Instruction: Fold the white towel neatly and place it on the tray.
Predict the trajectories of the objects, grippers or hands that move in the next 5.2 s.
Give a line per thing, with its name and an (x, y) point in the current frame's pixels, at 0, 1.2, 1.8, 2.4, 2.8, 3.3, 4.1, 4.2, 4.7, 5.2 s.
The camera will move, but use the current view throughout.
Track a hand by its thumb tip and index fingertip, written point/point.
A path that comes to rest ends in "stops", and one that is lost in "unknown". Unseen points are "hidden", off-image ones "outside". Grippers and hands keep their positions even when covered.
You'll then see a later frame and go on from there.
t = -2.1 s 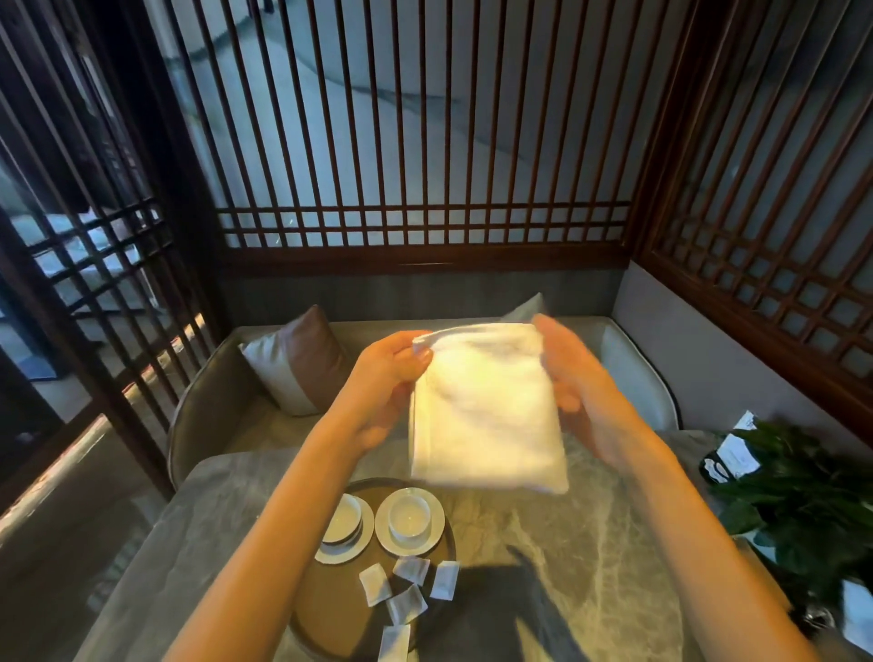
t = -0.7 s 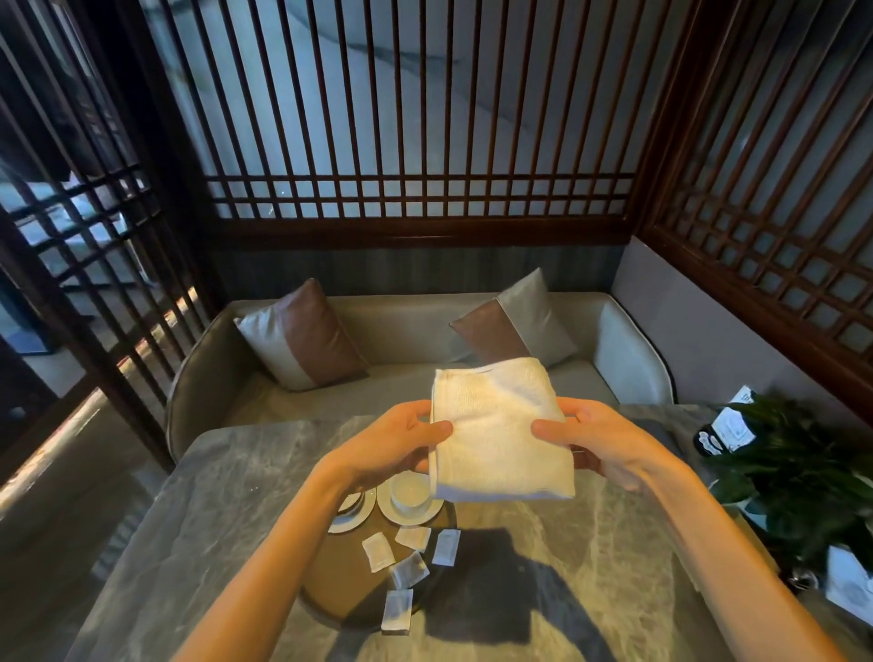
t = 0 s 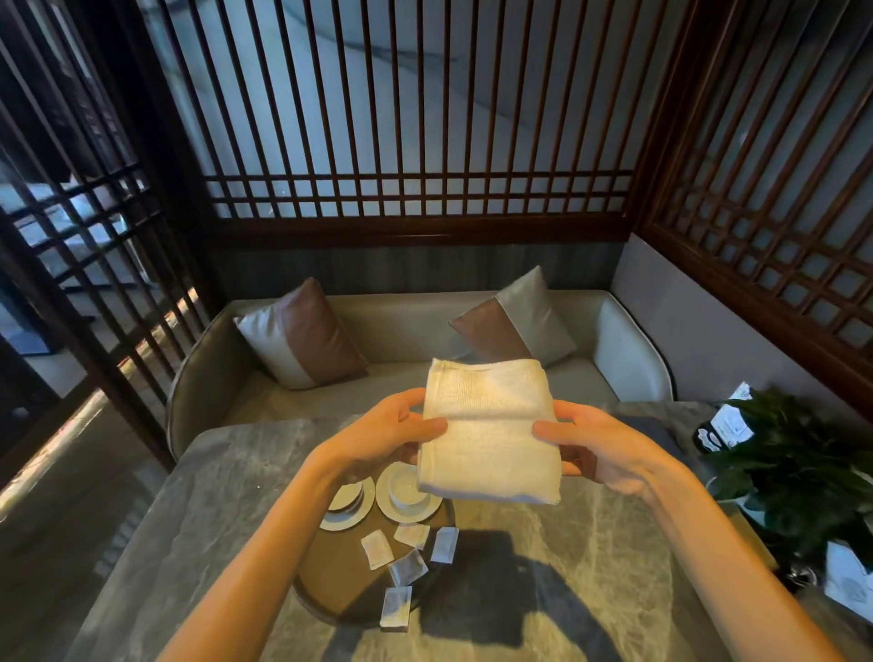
white towel: (490, 431) (492, 410) (454, 435) (444, 467) (418, 481) (377, 495) (337, 578) (340, 567) (340, 562) (334, 563)
left hand: (451, 423)/(460, 398) (419, 416)/(443, 429) (396, 408)/(408, 393) (416, 489)/(416, 460) (387, 497)/(390, 464) (337, 512)/(346, 483) (285, 592)/(294, 579) (287, 572)/(298, 554) (305, 539)/(306, 540) (301, 547)/(312, 536)
right hand: (530, 427)/(511, 409) (553, 411)/(549, 422) (494, 441)/(482, 417) (482, 477)/(474, 433) (450, 498)/(447, 451) (407, 505)/(405, 461) (354, 590)/(361, 568) (356, 580)/(361, 556) (368, 534)/(357, 534) (353, 548)/(352, 522)

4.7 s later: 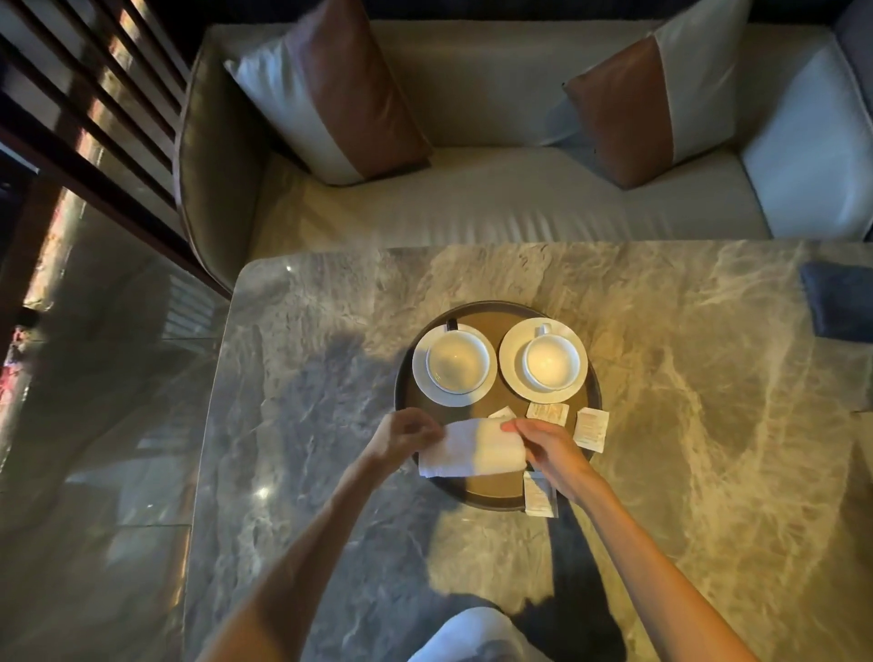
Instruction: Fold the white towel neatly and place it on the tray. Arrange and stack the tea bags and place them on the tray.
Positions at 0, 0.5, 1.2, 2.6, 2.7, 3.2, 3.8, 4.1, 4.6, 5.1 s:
white tea bag: (591, 429) (591, 429) (591, 429) (591, 429) (591, 429) (591, 427) (592, 427) (576, 418) (559, 415) (560, 449)
white tea bag: (547, 414) (547, 414) (547, 414) (547, 414) (547, 414) (547, 414) (547, 414) (544, 415) (550, 414) (556, 450)
left hand: (436, 435)/(436, 433) (426, 434)/(436, 420) (429, 423)/(439, 419) (453, 462)/(442, 421) (466, 452)/(462, 425) (548, 420)/(524, 409) (536, 415)/(539, 421) (529, 413)/(529, 413) (549, 415)/(544, 423) (563, 449)/(555, 439)
right hand: (513, 429)/(500, 430) (490, 437)/(488, 411) (494, 431)/(492, 415) (489, 457)/(492, 422) (521, 442)/(518, 423) (592, 428)/(607, 412) (593, 429)/(600, 417) (584, 426)/(587, 422) (568, 432)/(563, 425) (566, 462)/(558, 446)

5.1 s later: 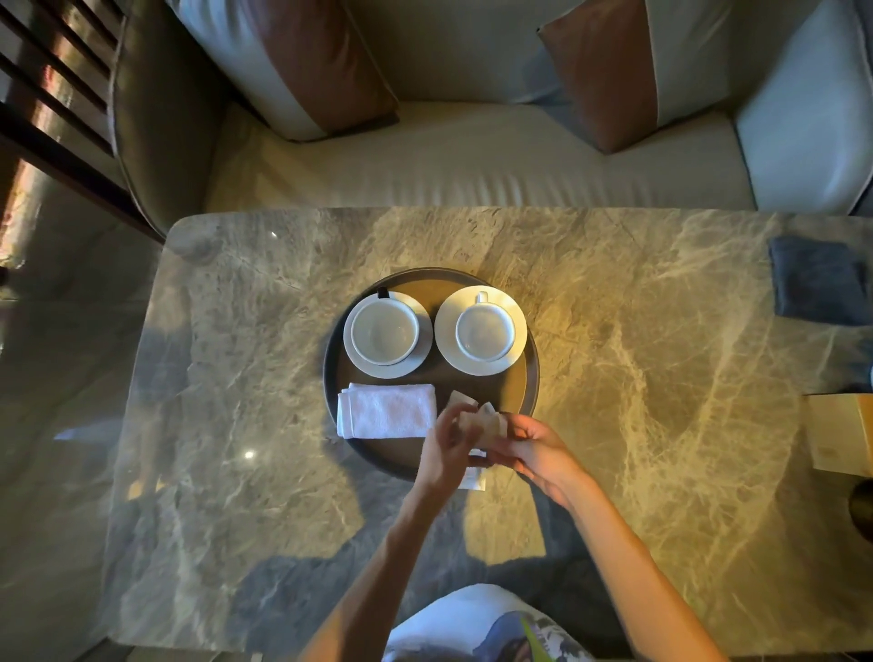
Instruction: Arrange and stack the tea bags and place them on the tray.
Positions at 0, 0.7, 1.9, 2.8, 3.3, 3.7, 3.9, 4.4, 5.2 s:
white tea bag: (483, 424) (422, 446) (432, 447) (402, 489) (570, 456) (671, 349) (666, 317) (645, 321) (643, 322)
white tea bag: (480, 424) (423, 444) (433, 444) hidden hidden hidden hidden hidden hidden
white tea bag: (461, 403) (461, 412) (478, 415) hidden hidden hidden hidden hidden hidden
left hand: (481, 424)/(477, 414) (414, 441)/(421, 428) (432, 449)/(430, 427) (394, 485)/(403, 468) (561, 450)/(562, 441) (710, 360)/(669, 328) (680, 328)/(662, 292) (638, 332)/(640, 299) (640, 338)/(635, 304)
right hand: (485, 437)/(482, 421) (471, 407)/(475, 401) (473, 425)/(492, 410) (488, 481)/(474, 467) (584, 480)/(568, 466) (662, 364)/(675, 340) (665, 337)/(679, 313) (651, 336)/(676, 304) (648, 337)/(663, 309)

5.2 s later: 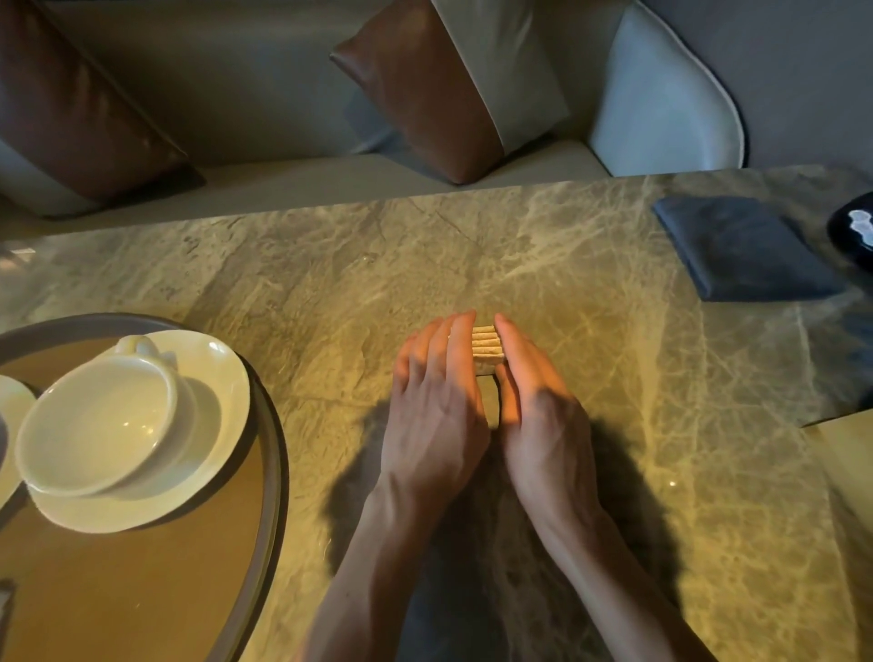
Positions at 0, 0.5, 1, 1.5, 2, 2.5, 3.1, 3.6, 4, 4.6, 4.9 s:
white tea bag: (484, 344) (463, 364) outside outside (131, 626) (123, 630) (132, 639) (132, 639) (132, 639) outside (95, 657)
left hand: (485, 374)/(461, 314) (428, 378)/(441, 342) outside outside outside/(21, 642) outside/(29, 617) outside outside outside outside outside
right hand: (501, 369)/(507, 311) (488, 380)/(479, 328) outside outside (95, 628)/(132, 604) (70, 624)/(73, 639) (163, 614)/(192, 580) outside outside outside/(80, 618) (109, 640)/(131, 573)

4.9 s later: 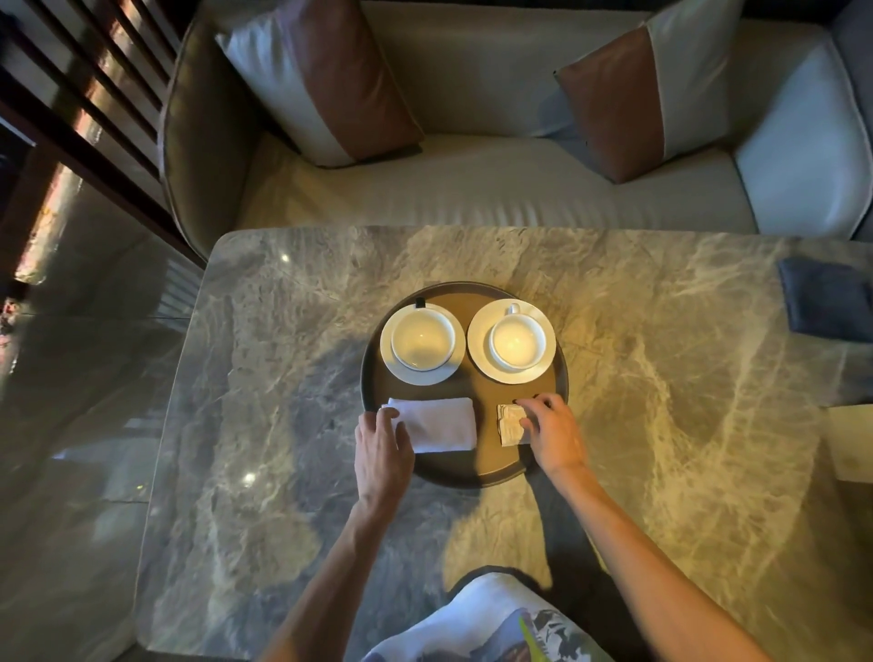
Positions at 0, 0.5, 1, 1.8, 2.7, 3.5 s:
left hand: (397, 426)/(395, 416) (381, 422)/(383, 410) (370, 426)/(371, 414) (367, 428)/(368, 411) (451, 357)/(412, 309) (398, 340)/(370, 321)
right hand: (524, 420)/(521, 400) (532, 407)/(529, 392) (555, 420)/(557, 416) (556, 426)/(556, 423) (489, 355)/(535, 298) (548, 332)/(566, 323)

